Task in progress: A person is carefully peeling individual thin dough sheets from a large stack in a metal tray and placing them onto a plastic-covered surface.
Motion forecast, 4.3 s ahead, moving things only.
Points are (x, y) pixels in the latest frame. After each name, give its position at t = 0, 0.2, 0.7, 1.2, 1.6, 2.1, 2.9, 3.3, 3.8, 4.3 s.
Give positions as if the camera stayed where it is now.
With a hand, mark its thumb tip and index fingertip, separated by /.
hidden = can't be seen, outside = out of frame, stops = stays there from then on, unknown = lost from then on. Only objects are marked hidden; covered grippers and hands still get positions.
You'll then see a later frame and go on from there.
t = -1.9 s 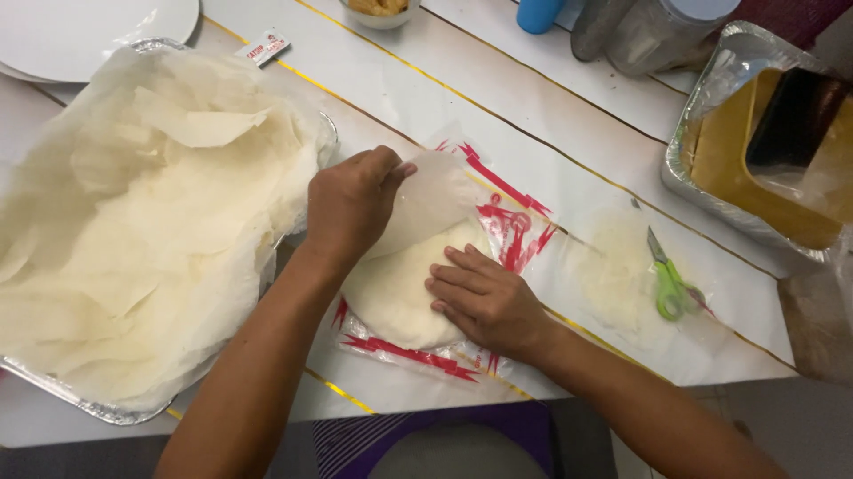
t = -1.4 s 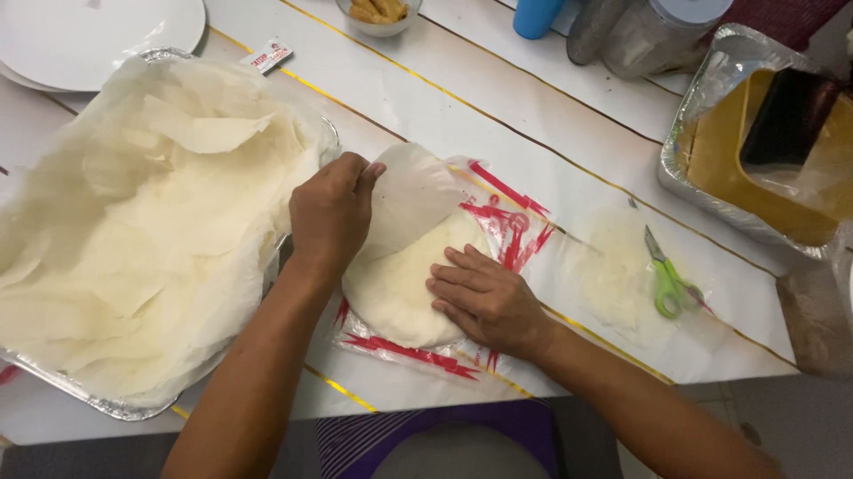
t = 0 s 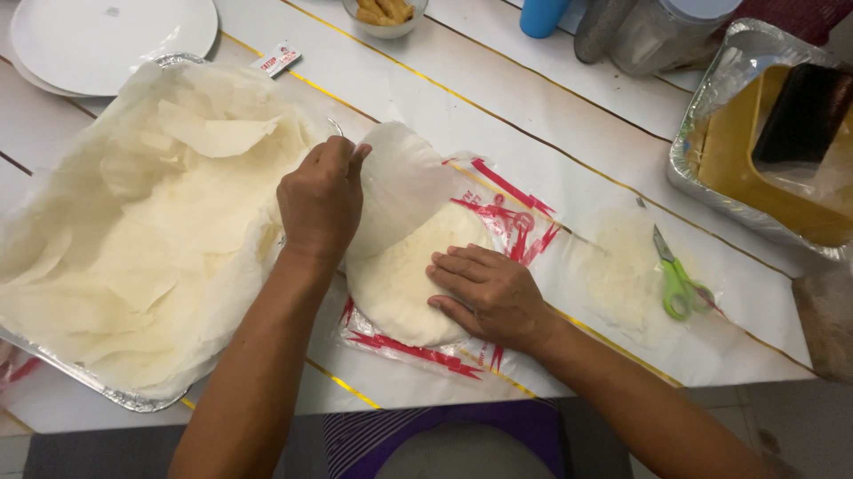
thin translucent dough sheet: (393, 189) (393, 188) (391, 183) (388, 180) (383, 177) (378, 175) (371, 170) (371, 166) (364, 167) (363, 171)
left hand: (359, 147)/(350, 159) (354, 146)/(345, 160) (353, 138)/(344, 152) (354, 134)/(343, 145) (341, 131)/(330, 145) (334, 126)/(325, 141) (329, 120)/(315, 138) (329, 115)/(315, 130) (319, 120)/(309, 140) (313, 125)/(305, 145)
right hand: (429, 299)/(427, 272) (432, 299)/(429, 272) (432, 299)/(429, 273) (432, 299)/(429, 272) (431, 299)/(427, 273) (432, 301)/(427, 274) (432, 303)/(427, 277) (432, 302)/(429, 277) (435, 304)/(432, 276) (446, 311)/(444, 286)

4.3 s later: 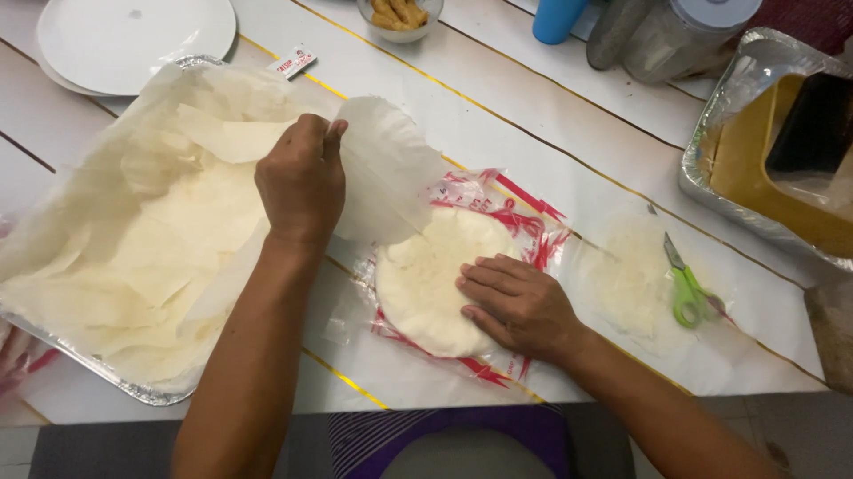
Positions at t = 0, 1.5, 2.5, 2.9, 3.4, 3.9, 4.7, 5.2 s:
thin translucent dough sheet: (381, 170) (331, 122) (119, 255) (123, 256) (138, 257) hidden hidden hidden
round stack of dough sheets: (449, 281) (484, 297) (473, 304) (473, 304) (473, 304) (473, 304) (482, 293) (487, 290)
left hand: (334, 124)/(326, 144) (229, 24)/(216, 88) (107, 204)/(114, 216) (113, 222)/(107, 195) (117, 212)/(88, 187) (206, 252)/(160, 247) (416, 363)/(403, 346) (464, 361)/(449, 336)
right hand: (461, 310)/(459, 285) (501, 324)/(494, 301) (492, 330)/(483, 308) (491, 327)/(482, 306) (492, 328)/(483, 305) (495, 328)/(485, 305) (512, 372)/(516, 315) (509, 359)/(520, 331)

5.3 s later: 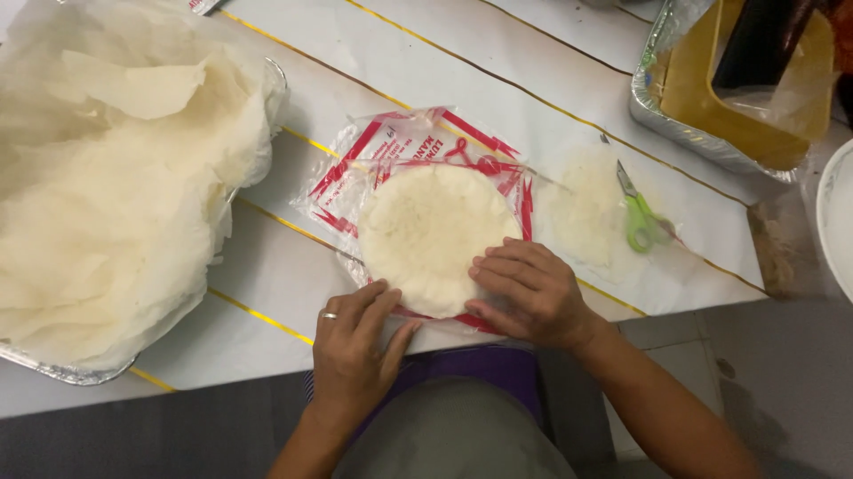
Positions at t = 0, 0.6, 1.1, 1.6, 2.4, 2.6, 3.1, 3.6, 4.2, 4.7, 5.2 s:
left hand: (415, 317)/(397, 292) (411, 322)/(392, 299) (407, 326)/(395, 310) (421, 337)/(417, 321) (419, 343)/(408, 321) (403, 333)/(393, 315) (405, 286)/(397, 279) (404, 270)/(403, 270) (427, 280)/(430, 274) (421, 274)/(426, 270) (424, 284)/(433, 277)
right hand: (462, 303)/(471, 277) (441, 312)/(442, 273) (441, 316)/(440, 283) (445, 314)/(443, 286) (435, 303)/(435, 291) (437, 285)/(440, 280) (442, 264)/(440, 265) (470, 302)/(475, 267) (479, 278)/(485, 266) (486, 261)/(491, 257) (506, 267)/(497, 254)

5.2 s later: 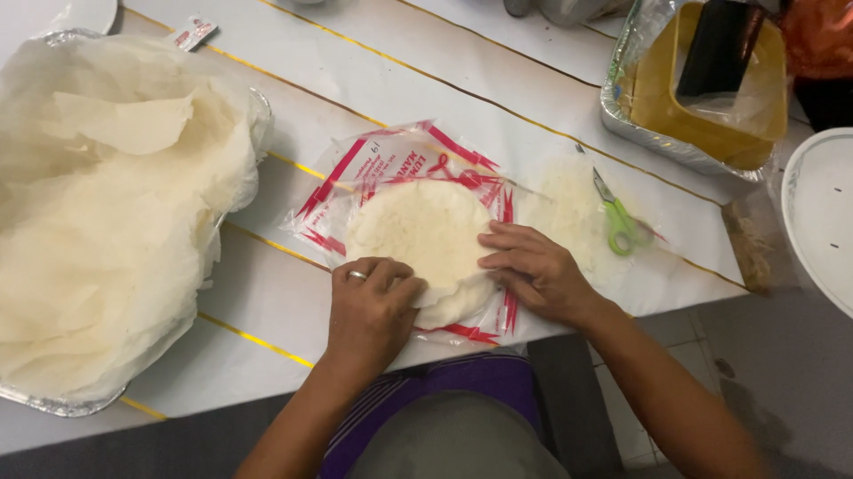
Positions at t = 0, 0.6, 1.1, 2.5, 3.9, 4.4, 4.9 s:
left hand: (411, 295)/(419, 288) (399, 308)/(407, 275) (406, 288)/(409, 286) (391, 318)/(369, 249) (379, 256)/(391, 248) (382, 246)/(389, 235) (412, 255)/(408, 233)
right hand: (488, 274)/(479, 262) (459, 281)/(465, 268) (447, 288)/(447, 280) (436, 279)/(440, 261) (443, 243)/(444, 246) (442, 228)/(442, 232) (445, 237)/(444, 226)

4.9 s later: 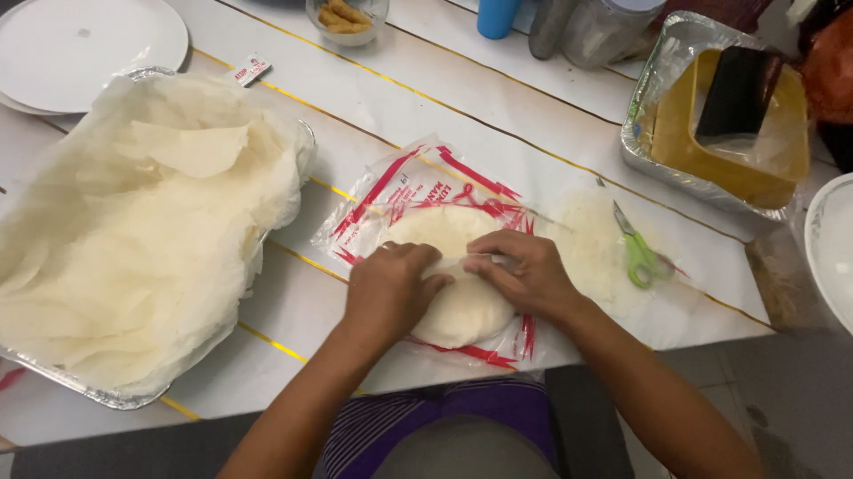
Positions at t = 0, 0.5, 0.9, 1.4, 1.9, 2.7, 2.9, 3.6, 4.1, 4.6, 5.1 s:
thin translucent dough sheet: (450, 253) (467, 263) (467, 260) (465, 252) (464, 244) (468, 241) (472, 244) (457, 251) (457, 252) (456, 241) (451, 238)
left hand: (438, 278)/(435, 257) (438, 287)/(448, 273) (430, 275)/(441, 265) (434, 261)/(438, 250) (432, 247)/(434, 241) (448, 243)/(448, 239) (446, 245)/(447, 239) (433, 268)/(430, 246) (424, 274)/(431, 266) (422, 246)/(425, 239) (417, 227)/(419, 226)
right hand: (471, 262)/(470, 253) (498, 286)/(496, 266) (500, 268)/(493, 262) (498, 253)/(492, 249) (493, 237)/(490, 234) (488, 248)/(492, 235) (494, 256)/(493, 247) (495, 254)/(485, 246) (487, 249)/(477, 242) (487, 236)/(480, 233) (485, 226)/(478, 224)

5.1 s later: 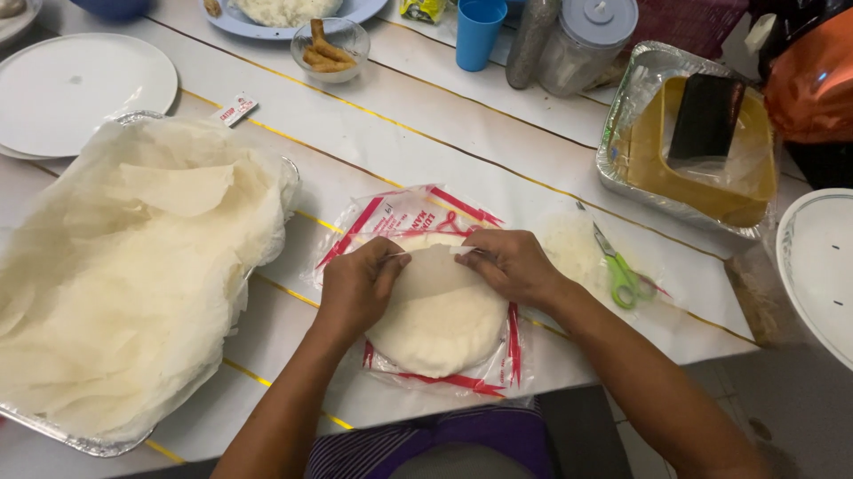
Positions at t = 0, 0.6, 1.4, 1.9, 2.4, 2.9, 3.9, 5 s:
thin translucent dough sheet: (433, 269) (424, 267) (415, 275) (414, 267) (413, 261) (412, 257) (433, 265) (423, 254)
left hand: (399, 259)/(402, 257) (398, 258)/(396, 254) (384, 291)/(375, 279) (379, 266)/(370, 278) (378, 252)/(370, 263) (379, 246)/(372, 254) (396, 260)/(404, 250) (379, 243)/(388, 236)
right hand: (465, 256)/(459, 254) (450, 249)/(449, 240) (433, 261)/(429, 260) (435, 248)/(429, 248) (439, 240)/(431, 239) (436, 234)/(432, 233) (472, 265)/(463, 256) (457, 235)/(453, 233)

